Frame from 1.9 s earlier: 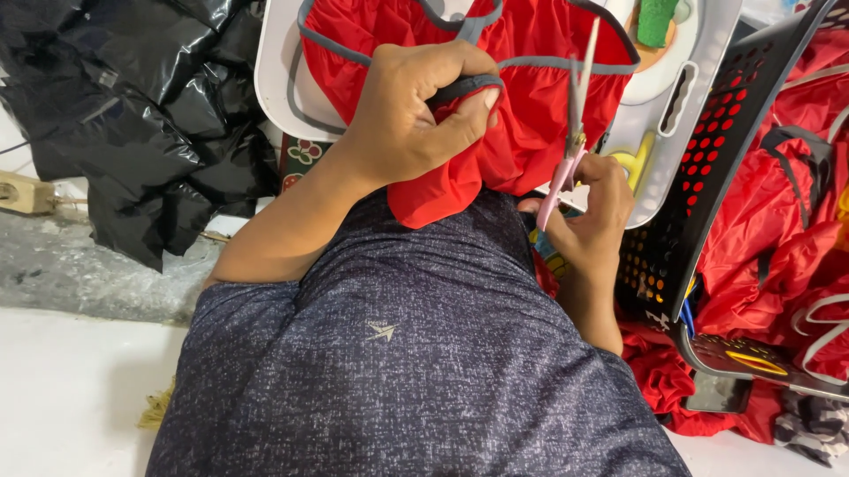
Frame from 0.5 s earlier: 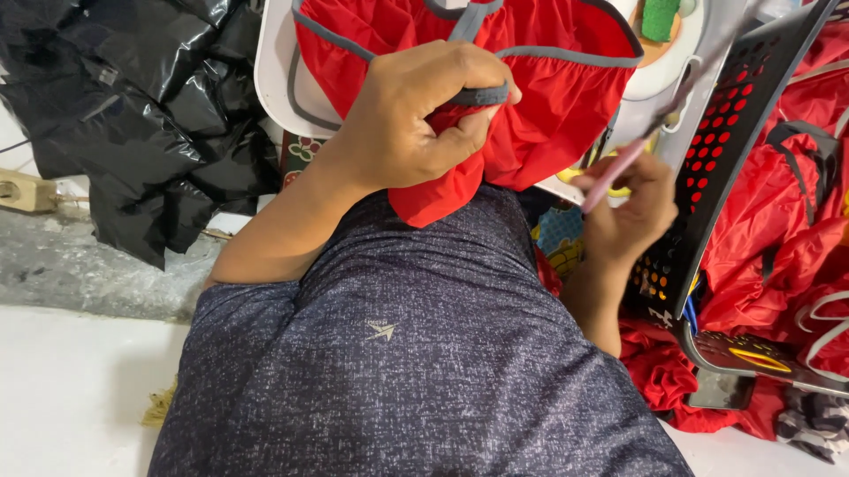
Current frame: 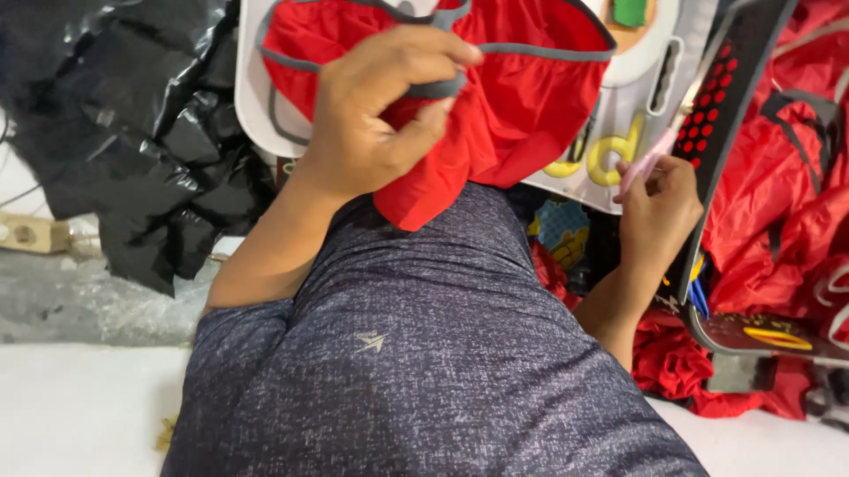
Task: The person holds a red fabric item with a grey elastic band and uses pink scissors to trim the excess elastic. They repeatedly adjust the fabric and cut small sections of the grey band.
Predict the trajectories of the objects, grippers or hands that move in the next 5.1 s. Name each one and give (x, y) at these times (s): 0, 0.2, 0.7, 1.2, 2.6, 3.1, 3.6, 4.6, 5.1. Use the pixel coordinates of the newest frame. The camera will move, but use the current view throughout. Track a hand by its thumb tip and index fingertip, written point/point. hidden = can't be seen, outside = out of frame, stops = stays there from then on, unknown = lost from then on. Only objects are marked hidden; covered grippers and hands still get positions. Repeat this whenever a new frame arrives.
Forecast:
red fabric cover with grey elastic trim: (458, 109) (465, 97) (437, 68) outside (484, 54) (562, 56) (572, 41) (538, 52) (529, 75)
pink-handled scissors: (663, 139) (649, 137) (625, 140) (607, 158) (634, 161) (634, 161) (602, 160) (688, 180) (579, 123)
left hand: (444, 104)/(464, 79) (450, 77)/(441, 56) outside outside outside outside outside outside (581, 7)/outside
right hand: (623, 160)/(646, 166) (616, 172)/(637, 177) (589, 187)/(615, 195) (569, 213)/(597, 208) (544, 44)/(588, 18) (551, 65)/(598, 29) (587, 205)/(599, 215) (620, 229)/(642, 214) (523, 185)/(581, 168)

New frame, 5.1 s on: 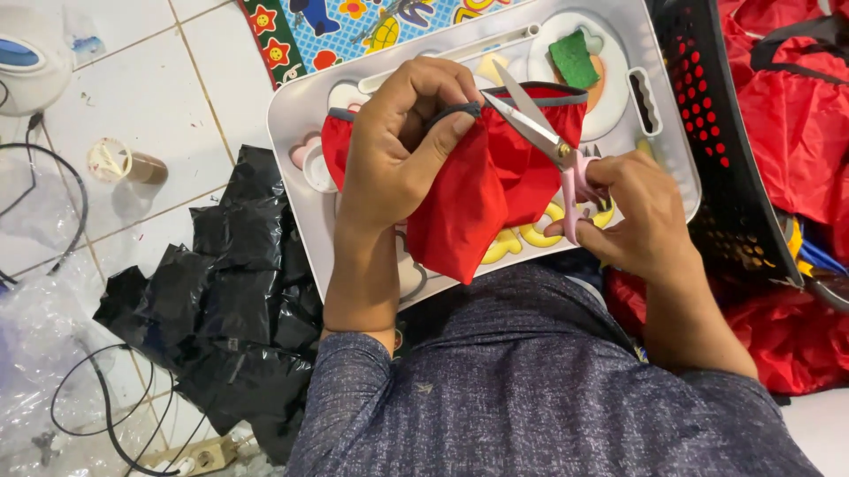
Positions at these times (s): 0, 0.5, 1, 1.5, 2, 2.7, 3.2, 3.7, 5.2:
red fabric cover with grey elastic trim: (467, 175) (466, 177) (465, 177) (465, 178) (469, 179) (475, 167) (460, 170) (483, 182) (497, 176)
pink-handled scissors: (562, 154) (552, 158) (555, 156) (560, 157) (620, 131) (655, 132) (648, 138) stops
left hand: (471, 122)/(462, 110) (475, 128)/(469, 112) (475, 129)/(472, 111) (477, 126)/(470, 113) (484, 133)/(472, 127) (459, 118)/(452, 107) (443, 124)/(448, 114) (492, 164)/(499, 152) (501, 141)/(481, 157)
right hand: (555, 221)/(590, 183) (560, 205)/(583, 182) (574, 201)/(584, 183) (549, 218)/(587, 183) (584, 186)/(619, 164) (662, 178)/(677, 165) (648, 192)/(668, 181) (611, 165)/(626, 128) (514, 143)/(534, 162)

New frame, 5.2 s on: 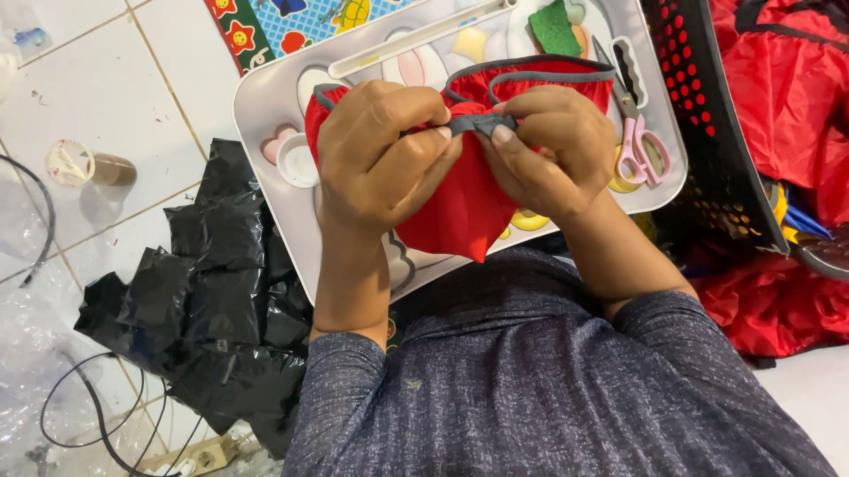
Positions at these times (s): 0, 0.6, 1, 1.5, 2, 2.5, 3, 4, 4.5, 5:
red fabric cover with grey elastic trim: (464, 162) (457, 168) (459, 172) (458, 178) (480, 153) (459, 148) (431, 164) (436, 180) stops
pink-handled scissors: (627, 111) (627, 111) (627, 111) (627, 111) (627, 111) (627, 111) (633, 103) (579, 121) (513, 148) (508, 150)
left hand: (463, 124)/(441, 144) (446, 119)/(431, 135) (458, 125)/(454, 119) (486, 155)/(460, 127) (440, 107)/(428, 91) (367, 67)/(359, 50) (354, 81)/(365, 67) (400, 97)/(411, 86) (421, 110)/(431, 92) (423, 111)/(432, 92)
right hand: (482, 122)/(503, 143) (467, 123)/(479, 119) (480, 101)/(507, 147) (465, 123)/(502, 145) (432, 135)/(434, 102) (616, 100)/(626, 79) (643, 160)/(662, 152) (569, 206)/(591, 150) (556, 189)/(566, 158) (532, 175)/(566, 160)

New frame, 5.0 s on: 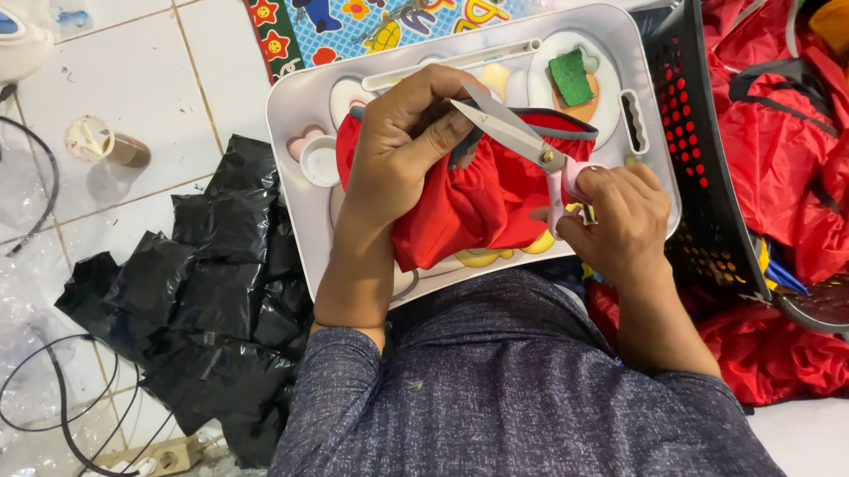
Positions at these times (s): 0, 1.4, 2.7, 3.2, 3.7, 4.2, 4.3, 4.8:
pink-handled scissors: (549, 159) (553, 166) (542, 172) (539, 168) (543, 168) (596, 137) (643, 105) (634, 138)
left hand: (473, 118)/(485, 102) (475, 142)/(488, 121) (477, 126)/(485, 113) (473, 125)/(481, 108) (475, 126)/(483, 107) (474, 121)/(474, 110) (472, 116)/(471, 107) (462, 116)/(455, 110)
right hand: (542, 201)/(577, 189) (567, 214)/(581, 197) (541, 219)/(563, 198) (531, 211)/(562, 200) (522, 219)/(563, 197) (564, 190)/(598, 173) (599, 172)/(634, 154) (644, 185)/(655, 167)

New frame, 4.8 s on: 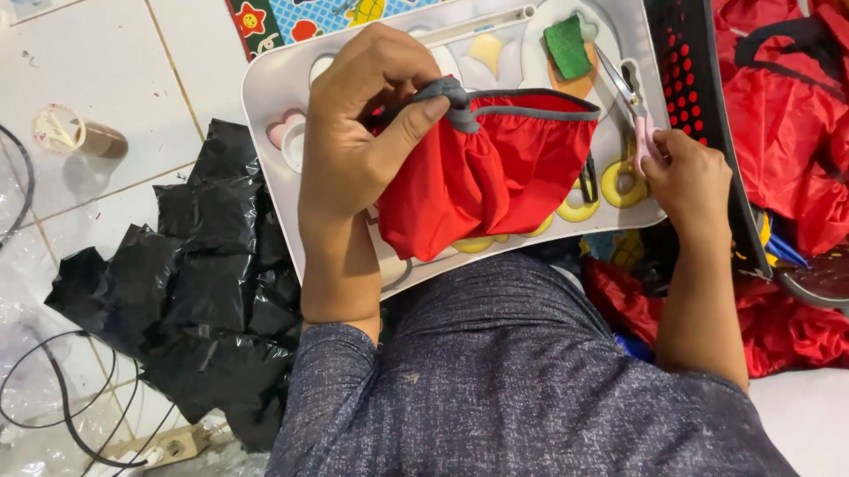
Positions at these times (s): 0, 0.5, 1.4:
pink-handled scissors: (637, 109) (626, 113) (615, 104)
left hand: (447, 103)/(438, 98) (438, 122)/(449, 110) (488, 144)/(486, 133)
right hand: (646, 157)/(658, 138) (640, 152)/(649, 151) (490, 155)/(496, 117)

